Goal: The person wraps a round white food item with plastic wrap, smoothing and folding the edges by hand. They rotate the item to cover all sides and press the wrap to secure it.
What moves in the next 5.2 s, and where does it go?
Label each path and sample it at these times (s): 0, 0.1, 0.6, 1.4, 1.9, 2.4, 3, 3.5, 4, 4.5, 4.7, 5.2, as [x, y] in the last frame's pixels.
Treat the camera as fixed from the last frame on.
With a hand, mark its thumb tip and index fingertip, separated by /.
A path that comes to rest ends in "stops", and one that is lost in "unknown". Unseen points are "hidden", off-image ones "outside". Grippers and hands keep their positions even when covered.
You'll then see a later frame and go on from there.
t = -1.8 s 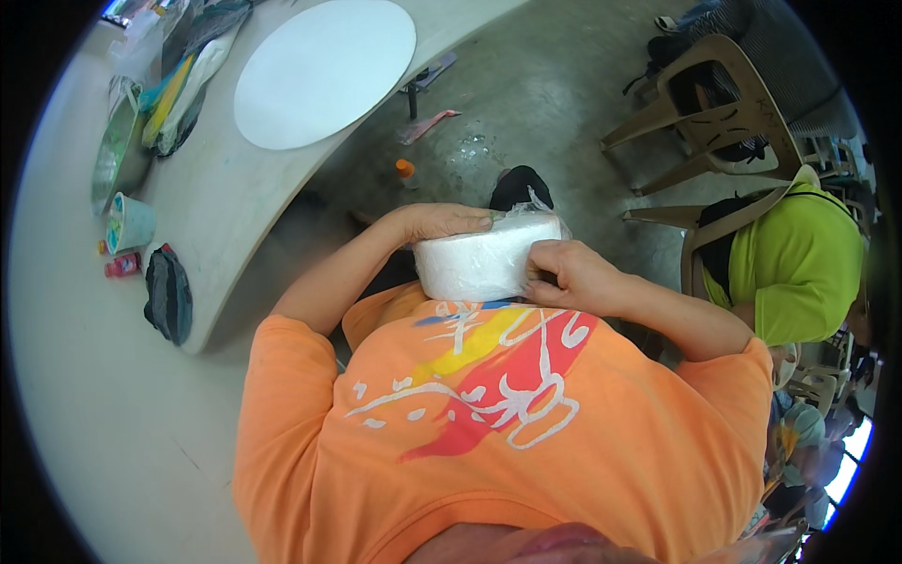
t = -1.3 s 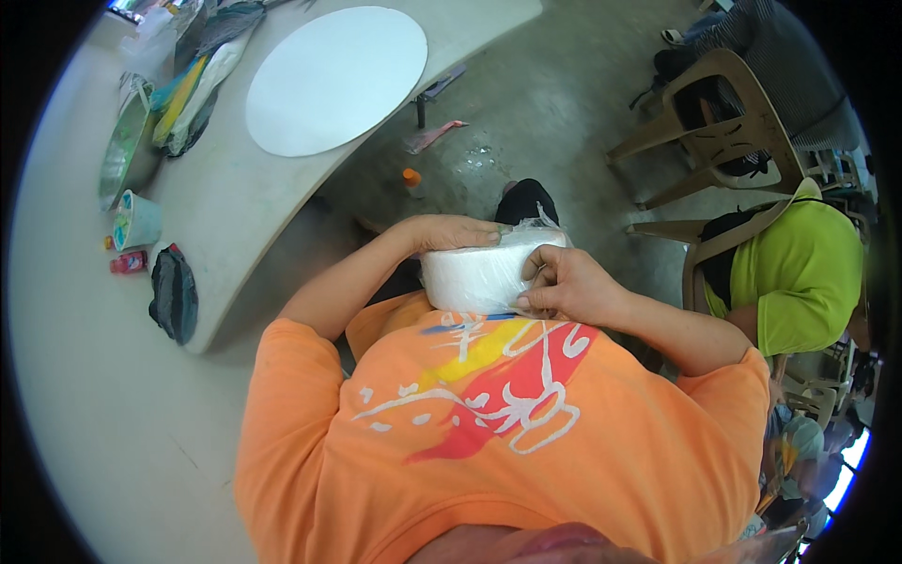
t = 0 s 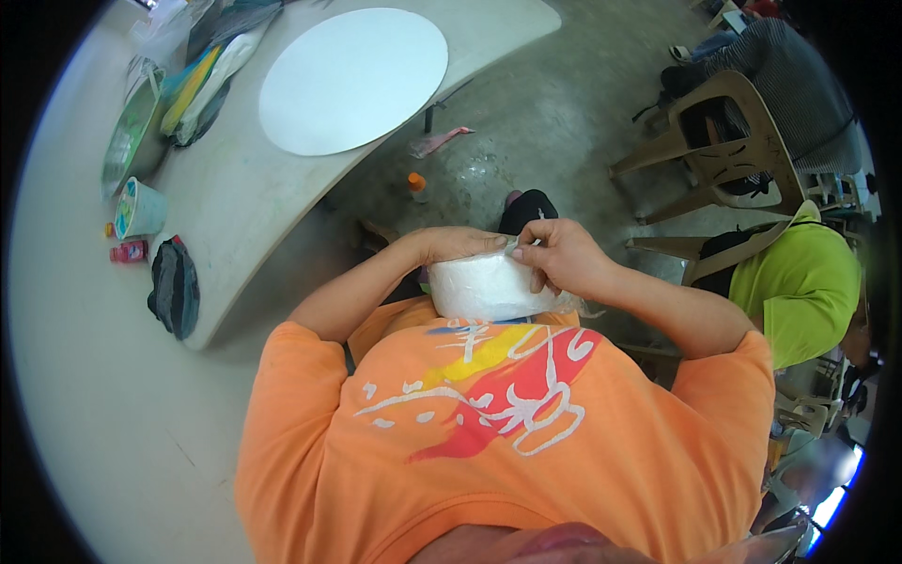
round white cake in plastic wrap: [496, 282] [498, 278] [499, 286] [496, 285] [495, 272] [491, 272] [506, 253] [519, 274] [519, 275] stops
left hand: [505, 236]/[509, 258] [502, 231]/[506, 253] [509, 248]/[520, 250] [492, 248]/[503, 249] [488, 241]/[505, 244] [489, 237]/[503, 245] [487, 217]/[496, 236] [517, 230]/[539, 248] [525, 234]/[533, 248] [520, 237]/[535, 250] [524, 231]/[531, 247] [521, 213]/[524, 242]
right hand: [514, 253]/[520, 261] [524, 242]/[530, 252] [519, 252]/[532, 249] [503, 246]/[507, 245] [560, 306]/[549, 282] [533, 234]/[534, 232] [513, 171]/[517, 170] [550, 274]/[558, 258] [530, 236]/[539, 231] [537, 233]/[545, 232] [538, 230]/[551, 227] [528, 242]/[539, 239]

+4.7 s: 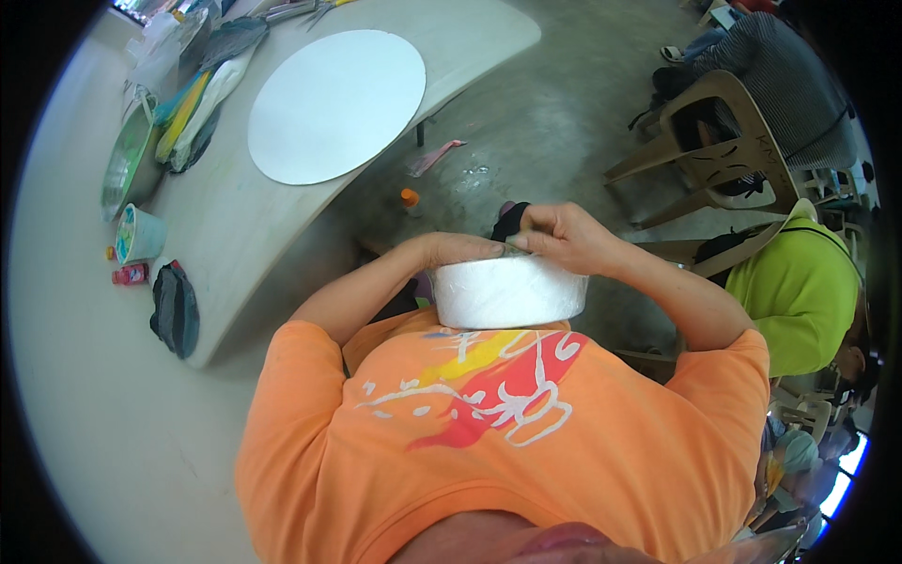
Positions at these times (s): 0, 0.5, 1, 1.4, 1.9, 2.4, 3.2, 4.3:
round white cake in plastic wrap: [509, 292] [508, 297] [498, 280] [491, 295] [494, 295] [494, 292] [490, 299] [491, 300]
left hand: [507, 249]/[517, 263] [504, 231]/[511, 258] [482, 243]/[495, 257] [472, 273]/[484, 268] [478, 295]/[488, 285] [484, 291]/[495, 273] [491, 289]/[501, 276] [510, 281]/[521, 268]
right hand: [518, 249]/[532, 244] [508, 262]/[519, 258] [498, 241]/[506, 239] [469, 244]/[466, 225] [515, 297]/[498, 281] [488, 265]/[487, 249] [494, 277]/[490, 267] [496, 273]/[503, 263]

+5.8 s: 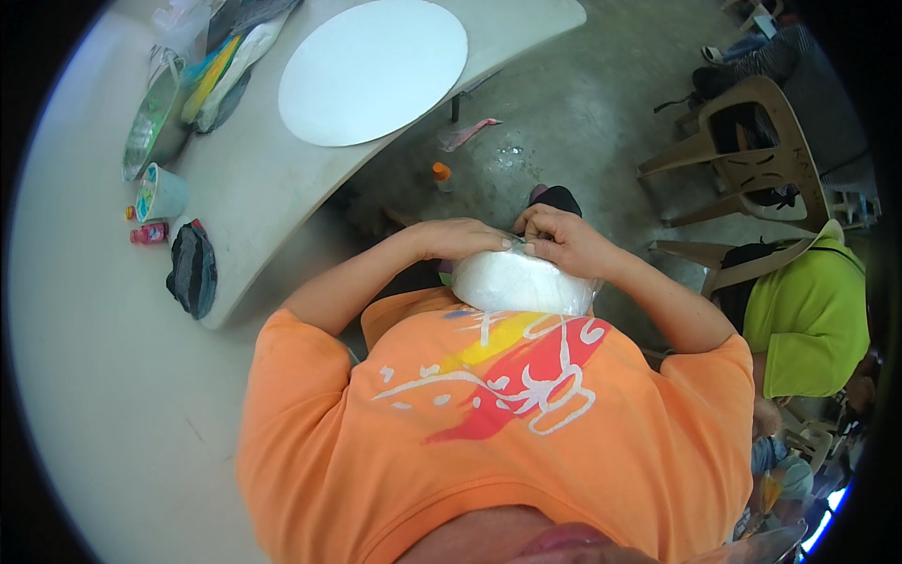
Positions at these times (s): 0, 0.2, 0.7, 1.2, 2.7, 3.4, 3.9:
left hand: [506, 244]/[506, 250] [511, 247]/[507, 252] [486, 288]/[484, 265] [490, 271]/[486, 238] [503, 288]/[511, 248] [510, 285]/[527, 212] [509, 288]/[523, 214]
right hand: [527, 252]/[536, 245] [520, 249]/[528, 245] [521, 237]/[527, 235] [529, 235]/[542, 239] [536, 237]/[541, 239] [515, 245]/[527, 244] [550, 255]/[547, 255]

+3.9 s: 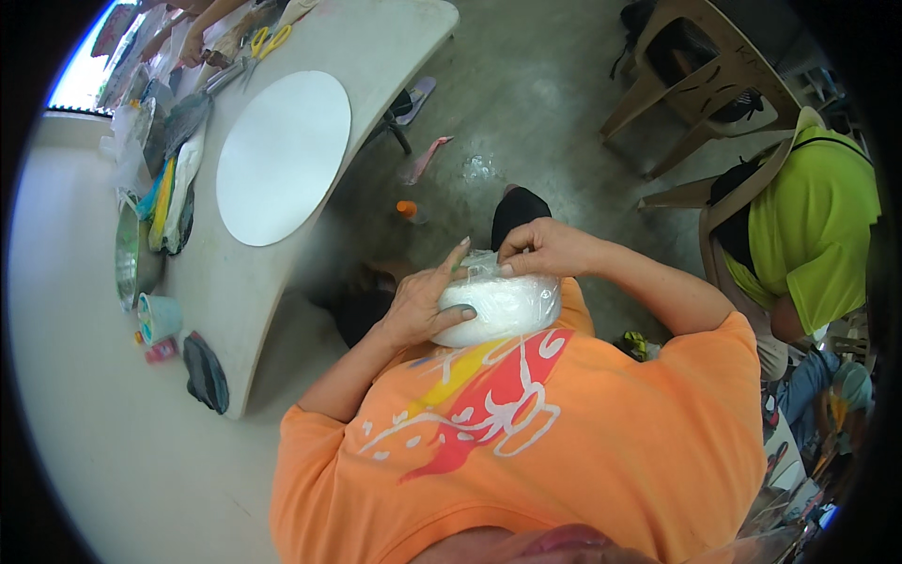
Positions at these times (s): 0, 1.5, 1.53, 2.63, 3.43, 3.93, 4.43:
round white cake in plastic wrap: [495, 305] [498, 302] [498, 303] [492, 299] [495, 299] [495, 298] [473, 294]
left hand: [474, 317]/[465, 241] [472, 329]/[476, 273] [473, 329]/[475, 271] [476, 325]/[444, 240] [470, 318]/[470, 276] [464, 330]/[466, 278] [434, 303]/[441, 264]
right hand: [503, 272]/[505, 270] [482, 224]/[480, 224] [480, 225]/[479, 230] [461, 257]/[469, 260] [450, 257]/[443, 246] [459, 251]/[432, 217] [496, 238]/[497, 249]

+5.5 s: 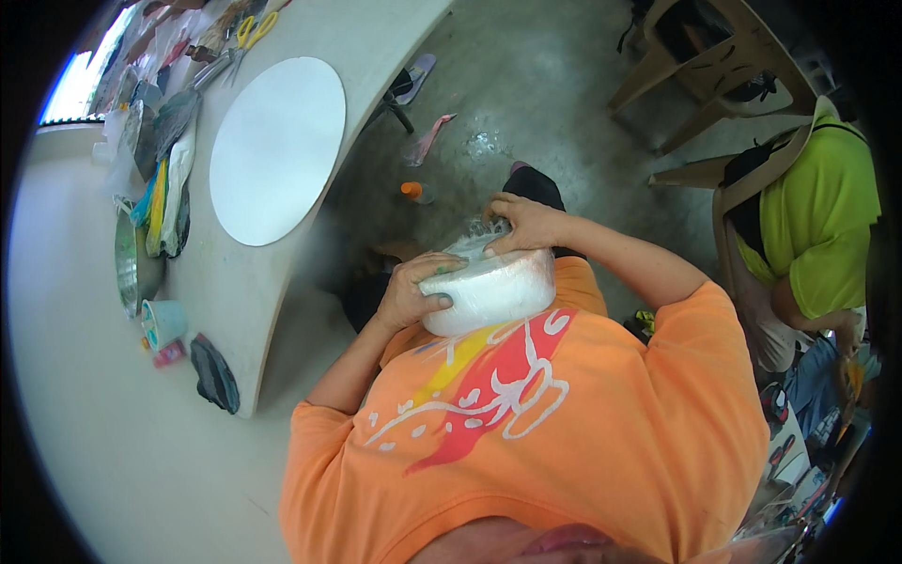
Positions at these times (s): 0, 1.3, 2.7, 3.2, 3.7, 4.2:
round white cake in plastic wrap: [488, 289] [538, 276] [538, 275] [539, 280] [520, 273] [517, 270]
left hand: [455, 310]/[458, 267] [511, 284]/[520, 239] [504, 245]/[507, 240] [515, 278]/[526, 227] [483, 280]/[492, 239] [485, 282]/[486, 240]
right hand: [487, 257]/[491, 224] [567, 176]/[574, 188] [541, 228]/[548, 224] [528, 230]/[534, 229] [535, 239]/[541, 237] [531, 223]/[538, 223]

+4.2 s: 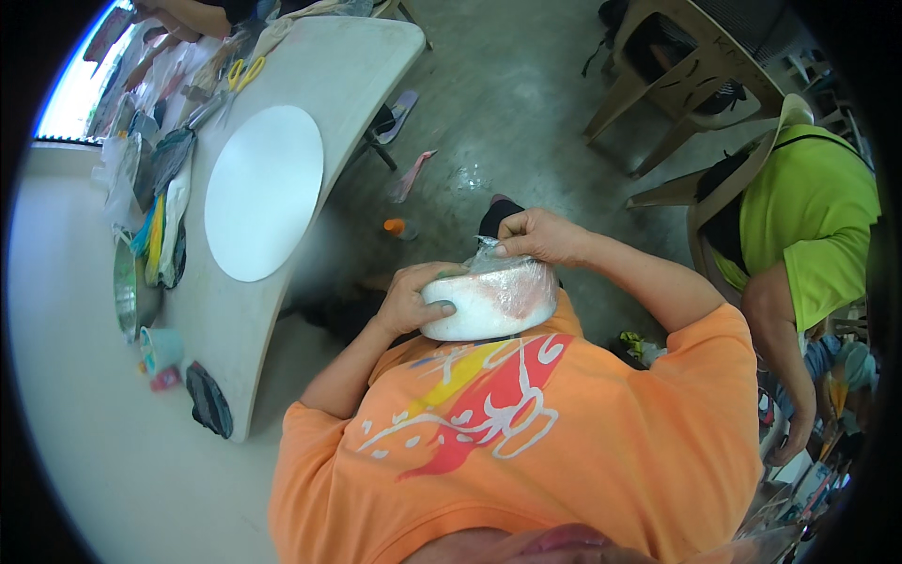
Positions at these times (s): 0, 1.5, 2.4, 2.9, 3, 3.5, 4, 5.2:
round white cake in plastic wrap: [488, 299] [512, 283] [528, 301] [530, 311] [523, 307] [522, 314] [513, 322] [514, 327]
left hand: [457, 312]/[459, 273] [474, 283]/[478, 248] [504, 280]/[523, 257] [490, 308]/[510, 273] [483, 310]/[500, 274] [479, 323]/[501, 282] [506, 290]/[517, 259] [511, 289]/[515, 285]
right hand: [499, 255]/[506, 254] [531, 225]/[538, 212] [575, 257]/[569, 263] [611, 251]/[589, 254] [598, 252]/[573, 262] [586, 256]/[583, 243] [524, 287]/[535, 275] [555, 304]/[536, 299]

